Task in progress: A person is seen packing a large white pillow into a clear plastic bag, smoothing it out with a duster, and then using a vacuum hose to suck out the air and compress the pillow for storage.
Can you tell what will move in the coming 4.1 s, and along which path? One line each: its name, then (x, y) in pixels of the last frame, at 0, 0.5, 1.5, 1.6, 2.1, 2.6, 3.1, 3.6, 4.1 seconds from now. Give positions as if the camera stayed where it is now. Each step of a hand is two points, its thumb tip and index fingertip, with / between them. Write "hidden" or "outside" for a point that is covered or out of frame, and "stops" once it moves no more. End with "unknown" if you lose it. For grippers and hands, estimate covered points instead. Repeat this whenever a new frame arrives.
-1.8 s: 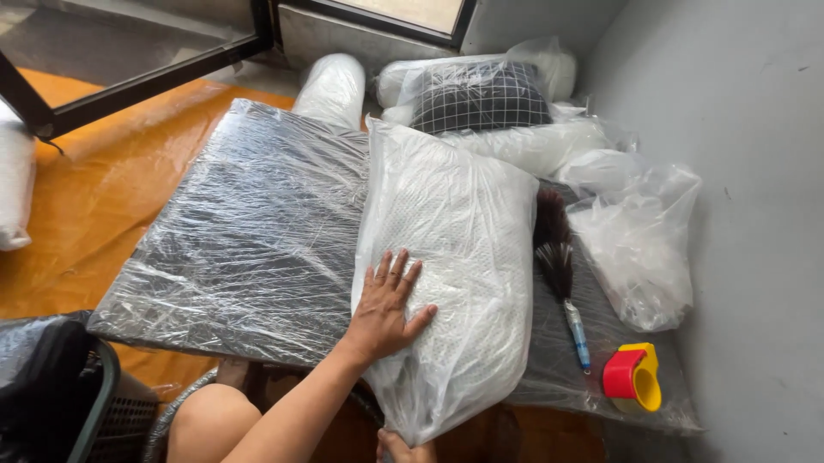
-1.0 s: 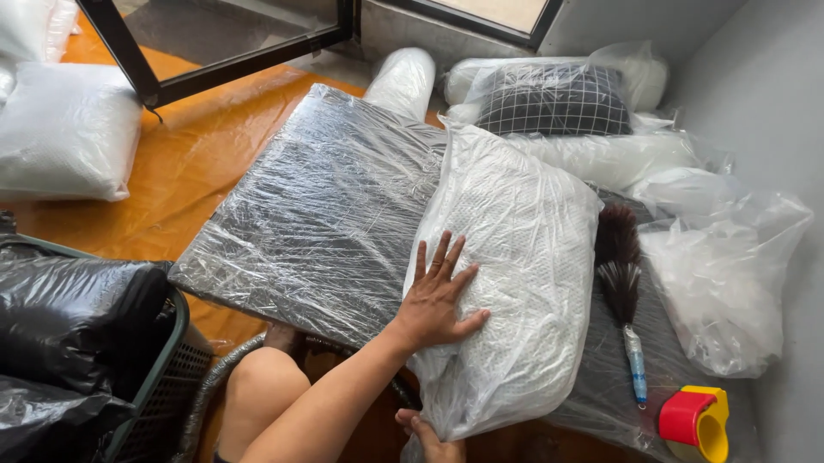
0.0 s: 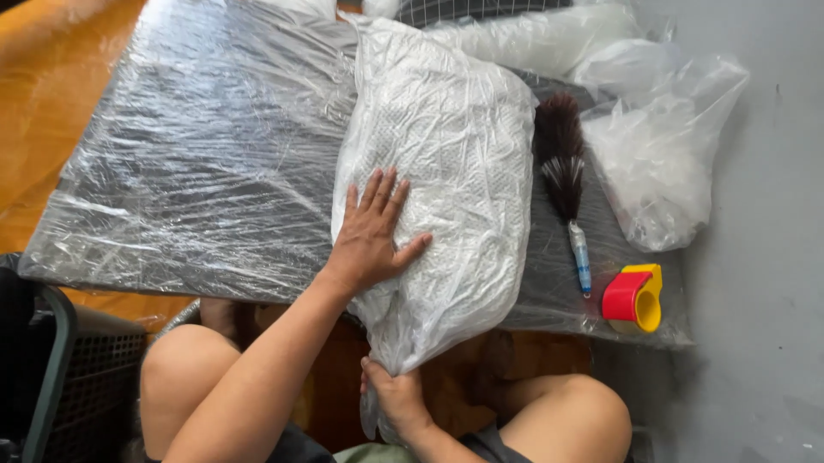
white pillow in clear plastic bag: (435, 186) (433, 191) (433, 193) (432, 193) (433, 198) stops

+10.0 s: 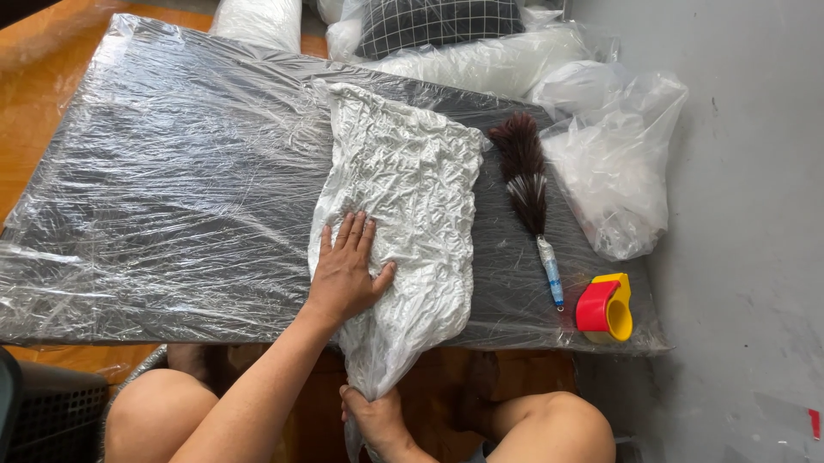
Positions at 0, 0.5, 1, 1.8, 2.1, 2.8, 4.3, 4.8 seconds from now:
right hand: (344, 388)/(347, 401) (345, 388)/(346, 394) (345, 387)/(346, 392) (345, 388)/(346, 392) (345, 388)/(346, 392) (346, 387)/(346, 389) (345, 386)/(347, 389) (345, 386)/(346, 381)

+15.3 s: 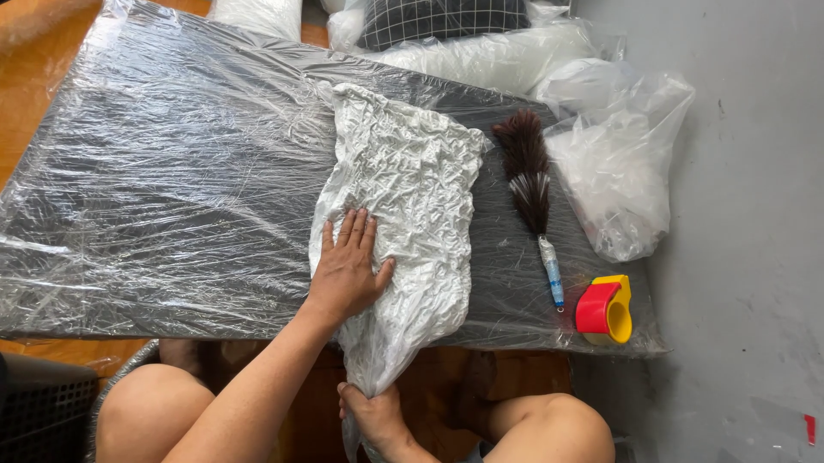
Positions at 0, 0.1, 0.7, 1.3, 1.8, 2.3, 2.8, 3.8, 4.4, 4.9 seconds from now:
left hand: (395, 259)/(374, 216) (395, 259)/(374, 216) (395, 259)/(373, 216) (395, 259)/(373, 216) (395, 259)/(374, 216) (395, 259)/(373, 216) (395, 259)/(373, 216) (398, 258)/(371, 212) (357, 225)/(310, 211) (350, 221)/(338, 206)
right hand: (342, 385)/(346, 402) (342, 385)/(346, 400) (342, 385)/(346, 400) (342, 384)/(345, 396) (342, 384)/(342, 374) (342, 383)/(343, 378) (342, 384)/(345, 395) (342, 385)/(346, 398) (351, 374)/(354, 387) (355, 360)/(360, 379)

